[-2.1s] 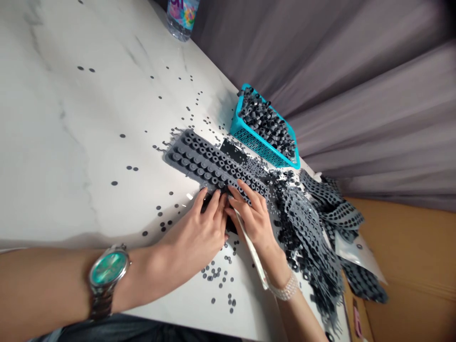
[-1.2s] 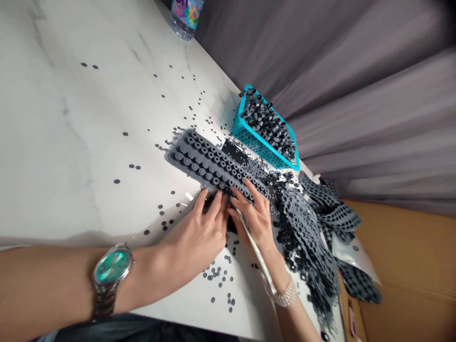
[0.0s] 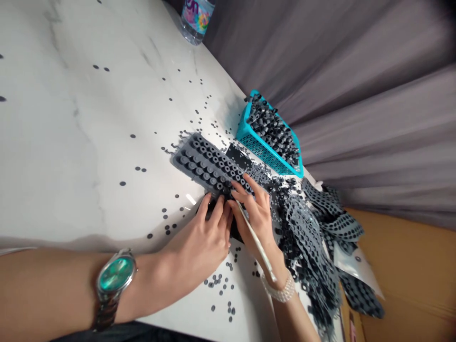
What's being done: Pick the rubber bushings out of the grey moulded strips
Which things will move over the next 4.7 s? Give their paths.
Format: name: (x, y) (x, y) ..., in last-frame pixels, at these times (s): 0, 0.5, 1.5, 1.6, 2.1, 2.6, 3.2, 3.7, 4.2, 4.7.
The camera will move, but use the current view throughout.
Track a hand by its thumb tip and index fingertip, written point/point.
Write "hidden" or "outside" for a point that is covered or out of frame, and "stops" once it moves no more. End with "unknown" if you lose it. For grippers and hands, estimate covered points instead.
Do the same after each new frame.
slim white picking tool: (256, 239) (245, 236) (271, 216) (272, 228) (258, 255) (245, 246) (257, 237) (254, 230) (253, 239) (261, 209)
right hand: (235, 200)/(228, 194) (234, 198)/(227, 194) (254, 184)/(249, 178) (248, 194)/(244, 188) (233, 214)/(228, 210) (237, 202)/(228, 195) (232, 200)/(226, 196) (231, 194)/(224, 188) (229, 201)/(224, 196) (243, 174)/(237, 164)

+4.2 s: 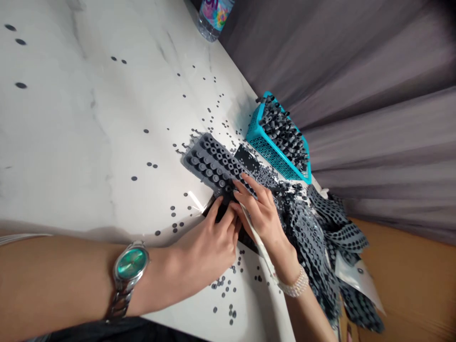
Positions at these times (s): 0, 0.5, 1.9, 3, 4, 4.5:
grey moulded strip with rubber bushings: (229, 177) (227, 178) (253, 187) stops
slim white picking tool: (259, 243) (270, 214) (279, 231) (255, 229) (244, 234) (258, 264)
left hand: (230, 244)/(235, 227) (228, 243)/(239, 222) (230, 193)/(236, 180) stops
right hand: (237, 203)/(231, 197) (253, 176)/(247, 166) (263, 197)/(258, 192) (256, 198)/(250, 195) (252, 199)/(244, 199) (242, 214)/(238, 211)

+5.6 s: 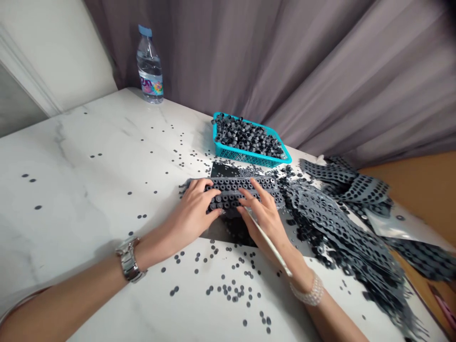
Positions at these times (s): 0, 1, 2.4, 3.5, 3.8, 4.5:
slim white picking tool: (269, 241) (237, 249) (241, 266) (246, 246) (239, 253) (260, 225)
left hand: (218, 205)/(221, 193) (215, 206)/(217, 200) (213, 207)/(219, 197) (206, 207)/(208, 202) (204, 206)/(205, 204) (207, 210)/(210, 200)
right hand: (242, 207)/(236, 204) (223, 209)/(220, 212) (225, 221)/(220, 223) (216, 215)/(209, 213) (212, 217)/(210, 216) (240, 198)/(238, 195)

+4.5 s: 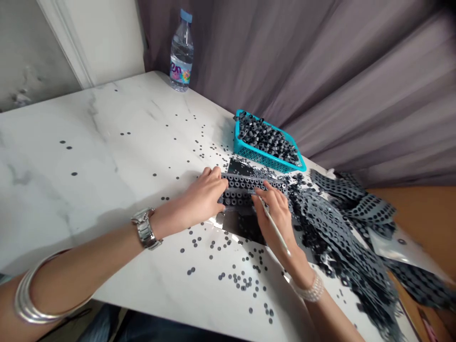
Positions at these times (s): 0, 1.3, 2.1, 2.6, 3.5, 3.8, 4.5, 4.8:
slim white picking tool: (274, 224) (266, 232) (248, 258) (299, 228) (296, 211) (283, 266) (275, 268) (279, 269)
left hand: (223, 203)/(226, 193) (223, 201)/(224, 192) (220, 199)/(223, 192) (224, 201)/(224, 193) (242, 204)/(250, 204) (234, 226)/(234, 225) (235, 240)/(235, 222) (234, 241)/(234, 223)
right hand: (256, 196)/(254, 193) (256, 203)/(250, 202) (230, 219)/(227, 218) (279, 197)/(278, 196) (284, 192)/(283, 189) (253, 225)/(251, 220) (245, 226)/(244, 222) (248, 227)/(246, 224)

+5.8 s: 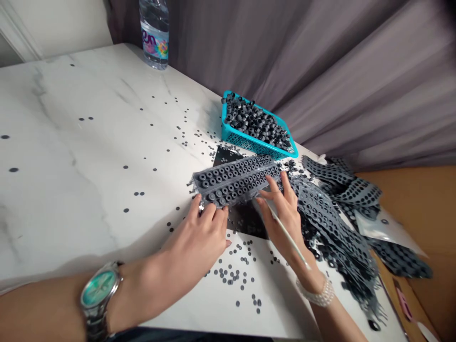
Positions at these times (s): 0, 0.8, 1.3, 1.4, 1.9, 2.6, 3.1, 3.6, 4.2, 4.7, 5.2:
slim white picking tool: (287, 234) (249, 254) (271, 244) (266, 260) (253, 266) (263, 275) (246, 270) (266, 247) (249, 259) (258, 210) (342, 213)
left hand: (224, 235)/(221, 215) (222, 262)/(217, 213) (222, 264)/(220, 212) (223, 263)/(221, 212) (223, 260)/(218, 211) (218, 260)/(216, 212) (218, 259)/(211, 216) (222, 263)/(221, 213) (221, 259)/(214, 216) (220, 260)/(218, 211) (212, 203)/(214, 191)
right hand: (260, 198)/(257, 192) (223, 214)/(217, 210) (240, 202)/(235, 198) (235, 216)/(229, 213) (227, 222)/(223, 217) (225, 225)/(222, 223) (224, 222)/(216, 218) (231, 205)/(226, 200) (218, 216)/(214, 213) (236, 175)/(230, 169) (320, 181)/(309, 187)

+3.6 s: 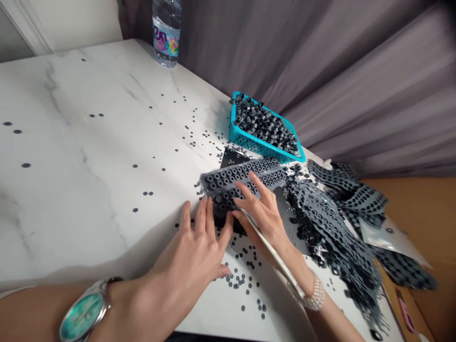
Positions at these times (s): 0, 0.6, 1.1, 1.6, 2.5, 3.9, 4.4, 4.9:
grey moulded strip with rubber bushings: (242, 181) (241, 181) (240, 185) (248, 182) hidden (208, 183) (218, 182) (218, 182)
slim white picking tool: (274, 254) (255, 265) (266, 216) (351, 222) (329, 201) (293, 193) (294, 192) (306, 196)
small black rubber bushing: hidden hidden hidden hidden hidden hidden (263, 187) (279, 181)
left hand: (226, 266)/(227, 215) (225, 262)/(219, 218) (224, 263)/(223, 213) (218, 205)/(220, 193) unknown
right hand: (238, 208)/(233, 203) (225, 219)/(221, 215) (245, 179)/(239, 172) (330, 188)/(317, 193) (308, 190)/(300, 197) (275, 189)/(277, 202) (274, 188)/(275, 200) (285, 187)/(282, 199)

